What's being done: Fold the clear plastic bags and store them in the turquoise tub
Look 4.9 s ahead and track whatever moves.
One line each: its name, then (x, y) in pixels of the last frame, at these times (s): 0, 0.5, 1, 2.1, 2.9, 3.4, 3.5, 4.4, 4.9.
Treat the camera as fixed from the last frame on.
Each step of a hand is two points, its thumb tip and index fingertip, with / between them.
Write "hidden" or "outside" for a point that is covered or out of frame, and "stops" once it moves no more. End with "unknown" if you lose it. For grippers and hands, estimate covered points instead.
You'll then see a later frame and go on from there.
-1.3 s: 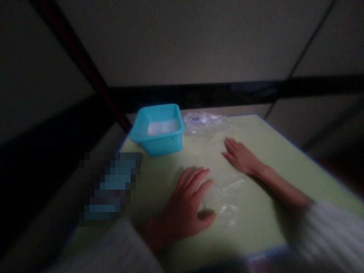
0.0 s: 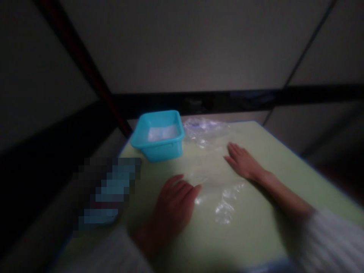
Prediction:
clear plastic glove-shaped bag: (215, 182) (216, 181) (214, 182) (213, 181) (212, 181) (214, 180) (214, 180) (216, 199) (217, 205)
left hand: (192, 193)/(202, 190) (203, 214)/(219, 200) (213, 256)/(223, 205) (218, 272)/(233, 225) outside/(234, 234) outside/(230, 230) (212, 272)/(224, 228) (201, 208)/(208, 207) (226, 267)/(231, 224)
right hand: (225, 157)/(228, 146) (226, 156)/(230, 141) (207, 177)/(206, 156) (226, 162)/(227, 146) (228, 159)/(230, 145) (239, 149)/(241, 136) (235, 150)/(233, 138) (225, 171)/(215, 165) (217, 195)/(201, 177)

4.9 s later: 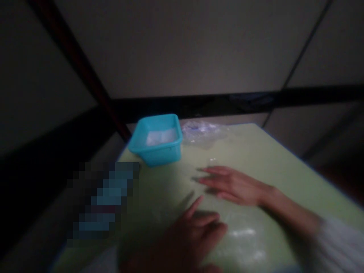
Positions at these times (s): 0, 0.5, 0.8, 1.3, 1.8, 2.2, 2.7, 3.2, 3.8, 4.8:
left hand: outside/(231, 231) (214, 253)/(223, 239) (215, 254)/(225, 227) (198, 211)/(203, 190) (209, 234)/(212, 194) (211, 250)/(217, 203) (223, 254)/(230, 219) (230, 246)/(235, 226) (245, 267)/(248, 222) outside/(264, 258)
right hand: (216, 200)/(199, 182) (219, 183)/(209, 172) (221, 172)/(213, 162) (212, 186)/(202, 169) (212, 186)/(204, 166) (217, 178)/(208, 160) (240, 178)/(246, 179) (237, 178)/(233, 172) (222, 176)/(222, 173) (220, 184)/(217, 181)

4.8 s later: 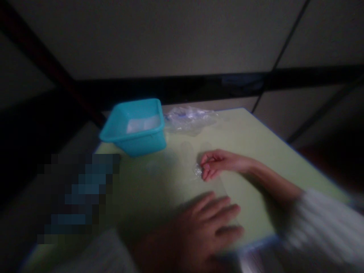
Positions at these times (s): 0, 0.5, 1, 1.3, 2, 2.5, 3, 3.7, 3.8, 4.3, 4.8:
clear plastic glove-shaped bag: (196, 196) (194, 197) (194, 198) (195, 197) (197, 196) (197, 197) (198, 197) (197, 197) (197, 197) (192, 196) (201, 159)
left hand: outside/(243, 233) (167, 180)/(170, 170) (156, 162)/(153, 170) (166, 157)/(163, 165) (178, 186)/(188, 170) (172, 173)/(180, 161) (169, 187)/(184, 188) (165, 186)/(173, 192) (167, 188)/(183, 188) (186, 198)/(198, 188) (191, 200)/(201, 181)
right hand: (204, 170)/(203, 168) (205, 171)/(204, 169) (205, 172)/(203, 170) (205, 172)/(203, 170) (205, 174)/(203, 171) (205, 172)/(204, 172) (213, 180)/(202, 190) (224, 192)/(218, 202) (222, 193)/(223, 201) (216, 195)/(217, 201) (226, 149)/(231, 152)

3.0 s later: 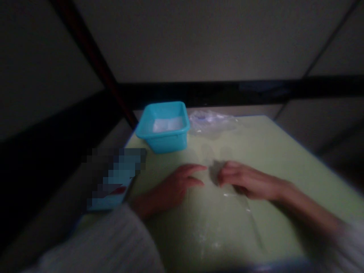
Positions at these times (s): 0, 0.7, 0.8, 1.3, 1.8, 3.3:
clear plastic glove-shaped bag: (217, 199) (216, 200) (216, 200) (214, 198) (225, 163) (236, 199)
left hand: (189, 186)/(202, 189) (185, 184)/(192, 191) (187, 186)/(201, 188) (205, 199)/(217, 191) (212, 201)/(222, 184) (219, 251)/outside
right hand: (233, 185)/(222, 194) (244, 200)/(238, 209) (242, 200)/(243, 208) (240, 200)/(243, 207) (255, 155)/(259, 159) (241, 167)/(231, 142)

